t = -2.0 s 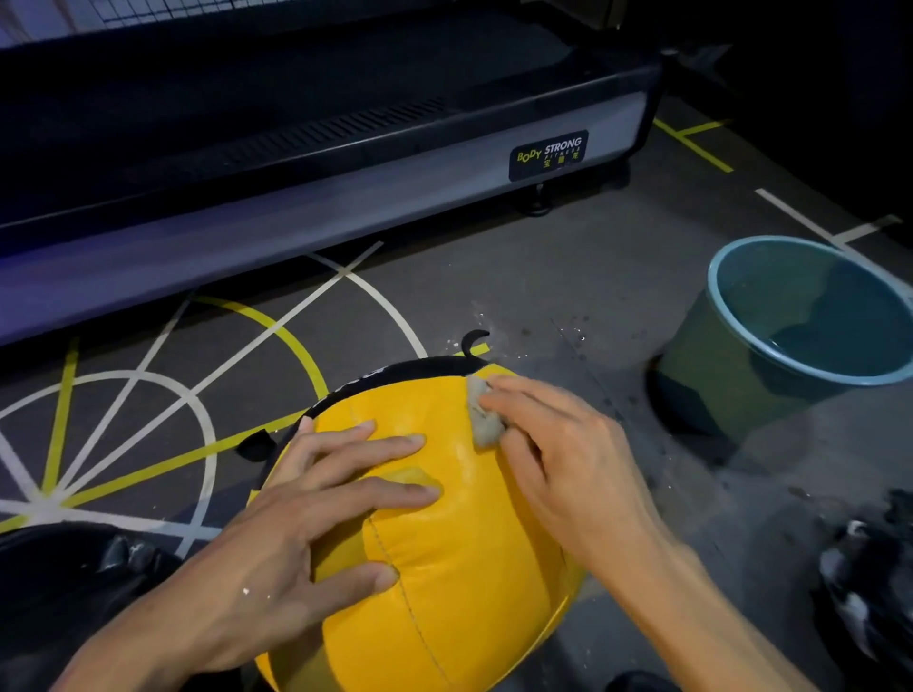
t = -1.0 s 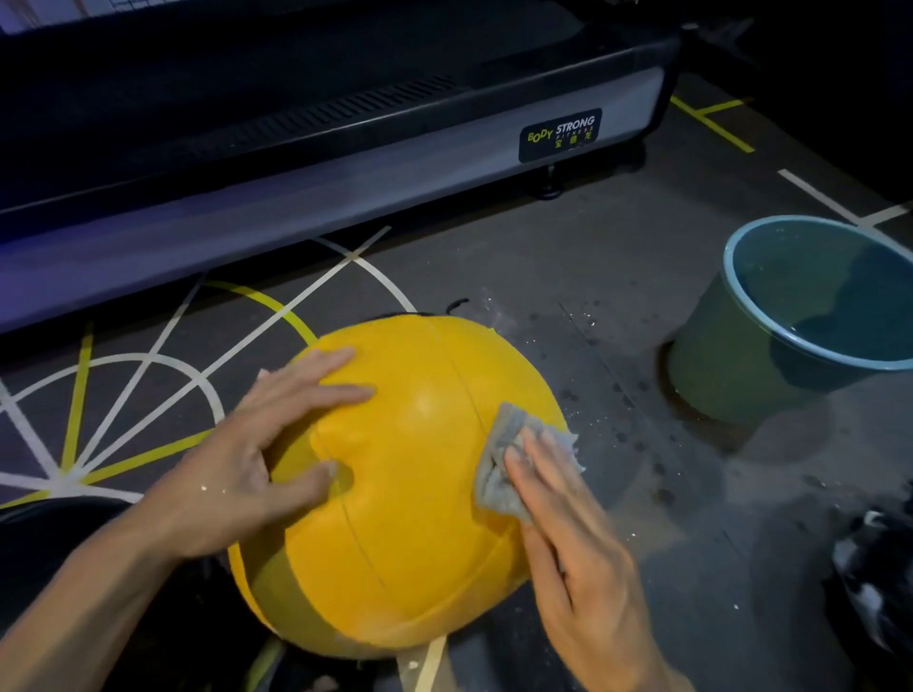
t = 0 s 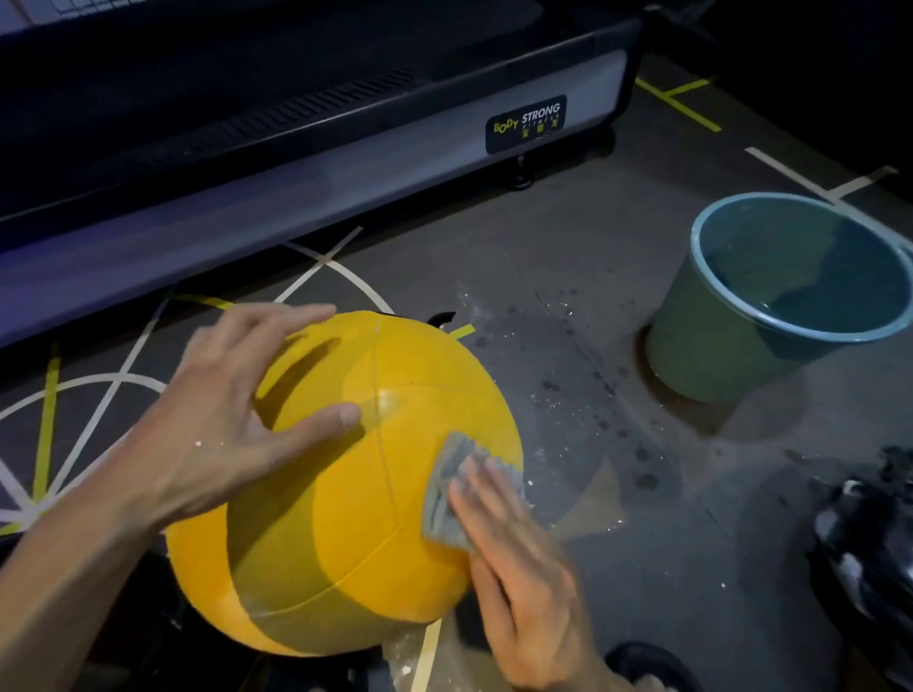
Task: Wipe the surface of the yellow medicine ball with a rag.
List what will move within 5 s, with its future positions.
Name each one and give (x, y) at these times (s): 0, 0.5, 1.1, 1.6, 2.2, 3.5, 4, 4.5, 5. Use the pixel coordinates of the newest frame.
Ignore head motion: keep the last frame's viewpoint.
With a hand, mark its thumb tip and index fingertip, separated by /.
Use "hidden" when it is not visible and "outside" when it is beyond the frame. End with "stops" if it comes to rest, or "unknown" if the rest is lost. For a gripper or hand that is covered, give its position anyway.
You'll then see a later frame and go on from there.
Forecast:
yellow and black medicine ball: (347, 482) (353, 492) (365, 490) (384, 461) (404, 447) (477, 436) (498, 439) (515, 422) (527, 407)
gray rag: (462, 492) (506, 401) (523, 426) (544, 390) (498, 396) (578, 365) (578, 377) (571, 503) (656, 353)
left hand: (347, 427)/(335, 314) (344, 447)/(331, 329) (375, 436)/(357, 330) (331, 409)/(325, 321) (404, 358)/(364, 302) (488, 362)/(474, 297) (477, 374)/(457, 318) (467, 368)/(449, 306) (501, 341)/(474, 286)
right hand: (473, 538)/(462, 474) (517, 430)/(514, 384) (528, 457)/(521, 413) (551, 412)/(543, 373) (519, 440)/(506, 397) (603, 404)/(593, 355) (599, 419)/(580, 371) (621, 526)/(586, 489) (678, 374)/(668, 327)

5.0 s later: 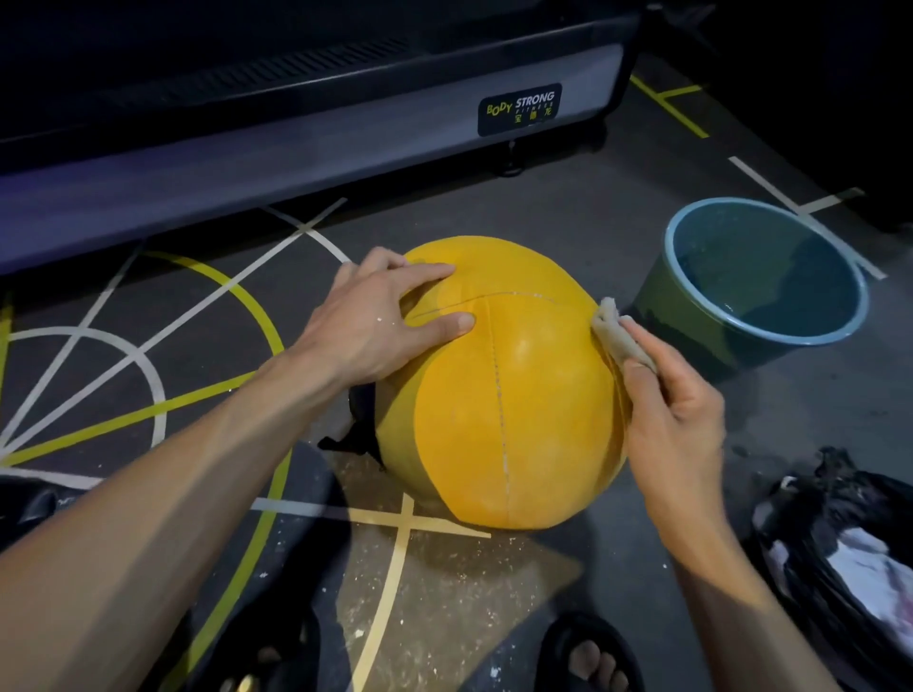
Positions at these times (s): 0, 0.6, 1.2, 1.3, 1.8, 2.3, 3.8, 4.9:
yellow and black medicine ball: (494, 382) (510, 362) (530, 331) (535, 326) (528, 322) (484, 367) (461, 362) (458, 355)
gray rag: (619, 338) (595, 361) (624, 308) (627, 299) (620, 288) (609, 288) (493, 396) (448, 488)
left hand: (472, 315)/(451, 261) (489, 284)/(462, 241) (458, 302)/(455, 252) (446, 296)/(443, 280) (488, 359)/(466, 386) (491, 274)/(477, 318) (427, 279)/(419, 316) (400, 253)/(407, 281)
right hand: (638, 359)/(633, 314) (588, 411)/(586, 357) (627, 353)/(622, 302) (631, 344)/(629, 292) (626, 335)/(623, 281) (627, 306)/(620, 261) (486, 435)/(456, 429) (478, 450)/(440, 435)

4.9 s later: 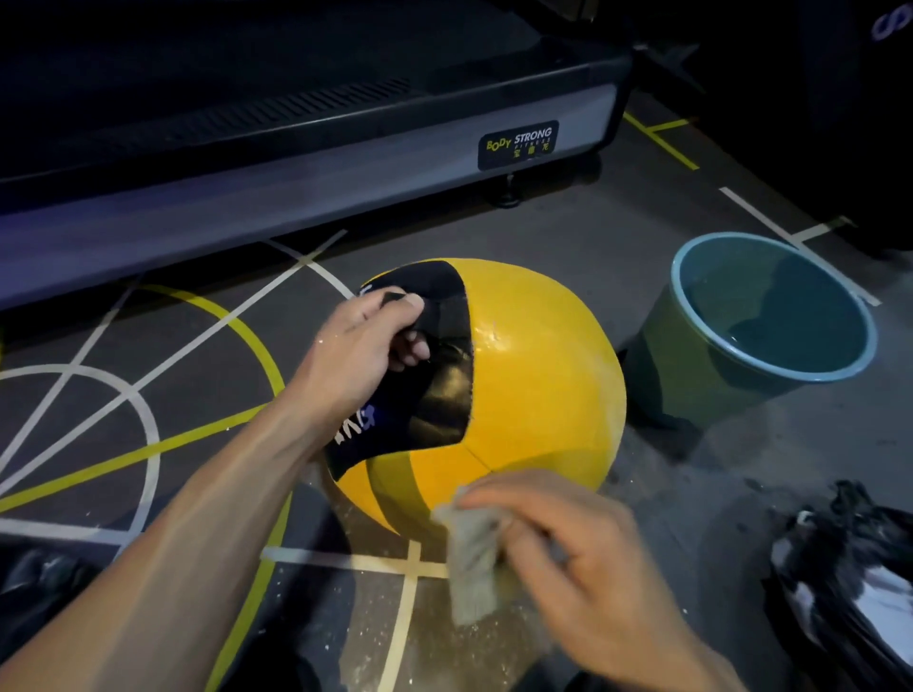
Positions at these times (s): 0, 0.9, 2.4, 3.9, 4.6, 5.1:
yellow and black medicine ball: (475, 402) (438, 405) (404, 405) (384, 386) (438, 359) (493, 336)
gray rag: (474, 554) (516, 376) (391, 482) (431, 433) (572, 407) (625, 379)
left hand: (414, 298)/(421, 327) (472, 352)/(475, 293) (369, 333)/(408, 295) (311, 302)/(344, 267) (391, 295)/(352, 216) (382, 344)/(361, 307)
right hand: (504, 510)/(463, 494) (508, 434)/(496, 379) (408, 517)/(360, 486) (445, 496)/(423, 434) (570, 443)/(579, 388) (632, 395)/(636, 346)

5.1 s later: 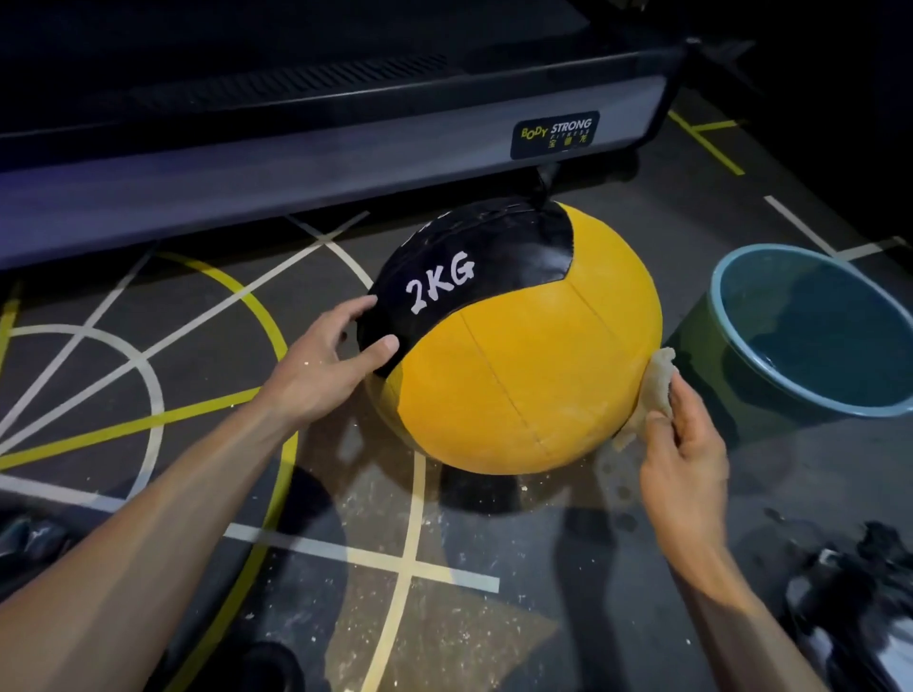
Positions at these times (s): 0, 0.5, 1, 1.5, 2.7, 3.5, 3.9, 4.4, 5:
yellow and black medicine ball: (514, 337) (521, 327) (528, 325) (529, 335) (531, 374) (436, 464) (436, 510) (434, 507) (474, 466)
gray rag: (652, 395) (677, 362) (645, 322) (653, 330) (695, 410) (616, 437) (622, 449) (581, 435) (551, 439)
left hand: (395, 336)/(376, 294) (536, 296)/(526, 234) (542, 294)/(531, 236) (532, 322)/(522, 259) (375, 322)/(395, 320) (334, 294)/(345, 286) (361, 384)/(373, 337) (373, 383)/(371, 342) (449, 326)/(418, 305)
right hand: (658, 413)/(668, 361) (688, 377)/(703, 326) (662, 382)/(657, 329) (657, 377)/(669, 328) (697, 421)/(701, 393) (626, 476)/(627, 426) (635, 473)/(627, 425) (616, 491)/(594, 432) (558, 515)/(521, 452)

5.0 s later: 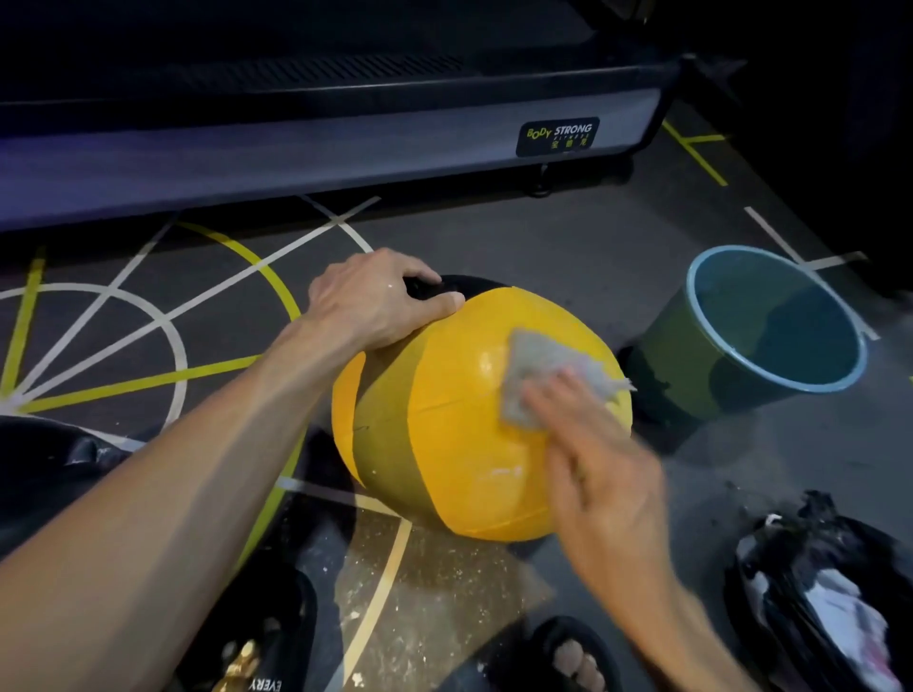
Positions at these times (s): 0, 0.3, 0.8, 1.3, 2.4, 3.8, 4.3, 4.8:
yellow and black medicine ball: (481, 410) (474, 418) (500, 408) (545, 378) (512, 379) (489, 412) (485, 416) (480, 429)
gray rag: (549, 378) (562, 361) (569, 360) (563, 360) (601, 379) (500, 449) (534, 409) (490, 426)
left hand: (468, 289)/(439, 274) (450, 304)/(431, 284) (460, 281)/(445, 262) (539, 301)/(515, 239) (452, 316)/(443, 254) (447, 420)/(447, 306) (443, 428)/(436, 315) (423, 451)/(425, 340)
right hand: (551, 437)/(525, 387) (595, 405)/(567, 363) (592, 394)/(560, 355) (563, 423)/(529, 369) (593, 436)/(582, 386) (491, 482)/(467, 430) (509, 445)/(497, 401) (477, 464)/(450, 423)

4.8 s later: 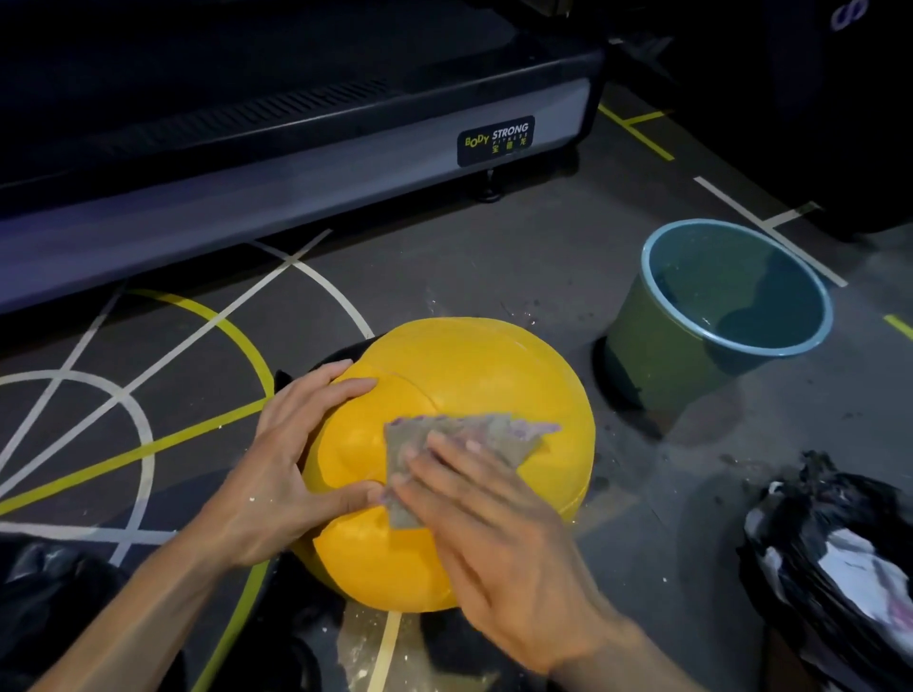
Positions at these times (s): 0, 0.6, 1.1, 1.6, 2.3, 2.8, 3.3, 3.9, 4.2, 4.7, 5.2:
yellow and black medicine ball: (442, 464) (427, 478) (421, 490) (421, 481) (400, 461) (394, 452) (386, 415) (380, 390) (377, 385) stops
gray rag: (449, 459) (467, 451) (427, 511) (449, 492) (476, 432) (546, 386) (497, 362) (519, 350) (461, 379) (445, 407) (466, 359)
left hand: (383, 500)/(371, 379) (350, 534)/(339, 414) (333, 532)/(323, 406) (351, 493)/(327, 391) (349, 461)/(348, 349) (361, 446)/(366, 344) (369, 356)/(368, 291) (356, 315)/(356, 265) (340, 312)/(343, 264) (345, 298)/(337, 256) (323, 311)/(325, 266)
right hand: (442, 503)/(406, 465) (466, 484)/(439, 444) (401, 574)/(367, 519) (427, 551)/(401, 491) (462, 485)/(452, 421) (552, 405)/(551, 363) (507, 392)/(499, 347) (521, 382)/(530, 339) (466, 417)/(451, 371) (444, 442)/(438, 397) (466, 397)/(465, 347)

